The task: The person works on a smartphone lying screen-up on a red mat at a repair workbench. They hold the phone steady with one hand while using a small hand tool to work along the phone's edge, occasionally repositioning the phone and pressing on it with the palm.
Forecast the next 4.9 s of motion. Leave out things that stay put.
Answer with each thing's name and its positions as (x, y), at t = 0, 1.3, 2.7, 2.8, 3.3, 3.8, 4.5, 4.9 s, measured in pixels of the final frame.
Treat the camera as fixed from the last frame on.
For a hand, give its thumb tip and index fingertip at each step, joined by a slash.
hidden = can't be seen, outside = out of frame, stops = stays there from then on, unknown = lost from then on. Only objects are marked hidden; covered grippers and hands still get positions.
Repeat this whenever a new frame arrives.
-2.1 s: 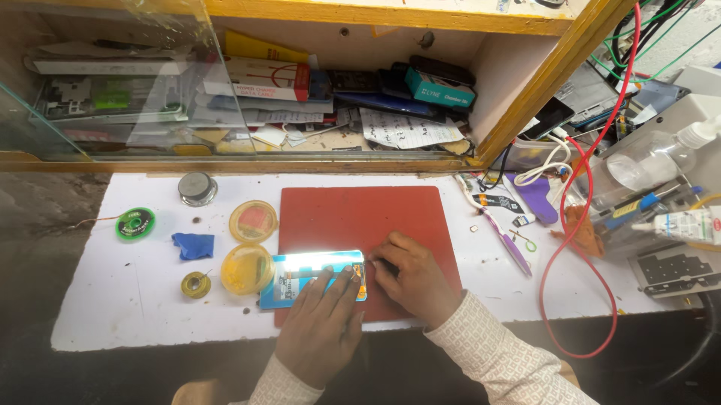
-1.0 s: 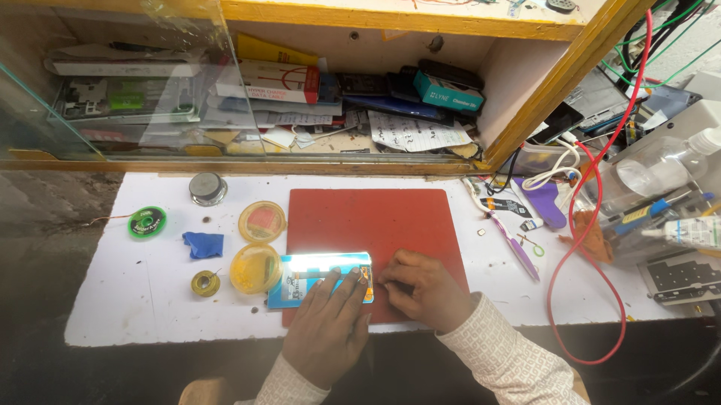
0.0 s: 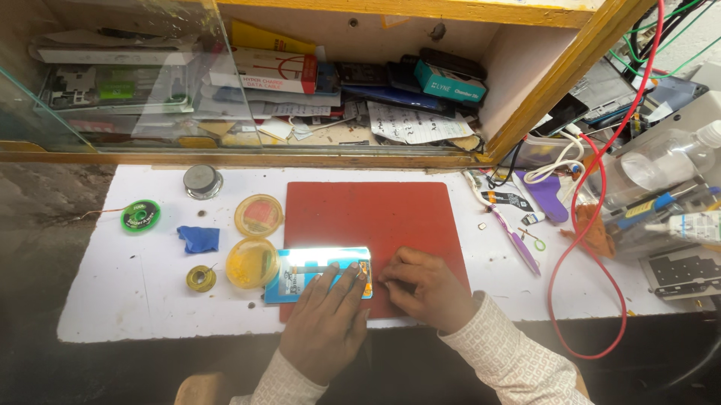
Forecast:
round yellow plastic tub: (251, 263) (251, 263) (246, 272) (245, 273) (249, 278) stops
left hand: (363, 310)/(360, 275) (363, 311)/(360, 276) (317, 279)/(289, 252) (318, 281)/(285, 255) (359, 308)/(358, 285) stops

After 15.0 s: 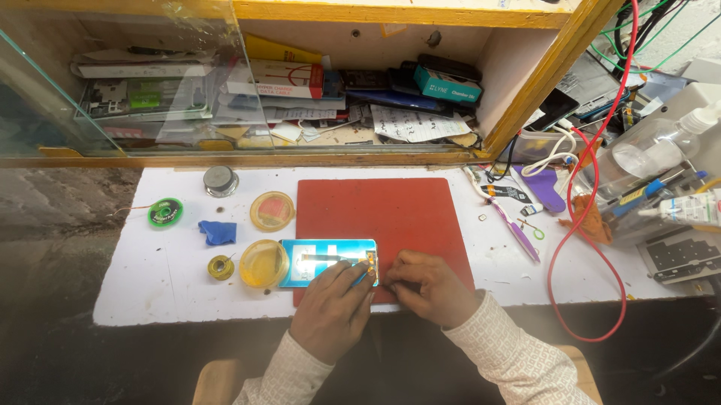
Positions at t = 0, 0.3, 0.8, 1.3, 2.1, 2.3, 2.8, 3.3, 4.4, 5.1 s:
small thin metal blade tool: (386, 286) (385, 283) (382, 281) (381, 279) (390, 279) (388, 277) (385, 277) (383, 278) (388, 283) (393, 260)
right hand: (396, 288)/(389, 285) (393, 283)/(387, 280) (392, 281)/(386, 278) (392, 280)/(386, 278) (398, 277)/(396, 275) (395, 277)/(393, 275) (395, 278)/(392, 275) (391, 280)/(389, 275) (395, 285)/(396, 281) (399, 262)/(398, 261)

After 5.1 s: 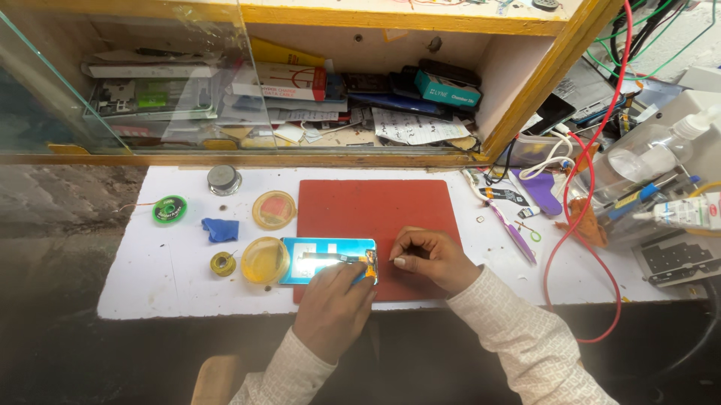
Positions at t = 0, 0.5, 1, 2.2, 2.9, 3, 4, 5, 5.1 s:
small thin metal blade tool: (392, 261) (387, 253) (384, 249) (384, 248) (383, 276) stops
left hand: (371, 296)/(371, 278) (362, 297)/(362, 293) (362, 288)/(362, 285) (355, 281)/(359, 273) (362, 301)/(359, 276) (361, 301)/(359, 276) (368, 303)/(367, 280) stops
right hand: (398, 263)/(397, 262) (394, 255)/(393, 254) (390, 251)/(389, 249) (391, 248)/(390, 247) (391, 275)/(389, 271) (390, 278)/(390, 273) (396, 286)/(390, 282) (399, 275)/(391, 272) (397, 275)/(390, 273)

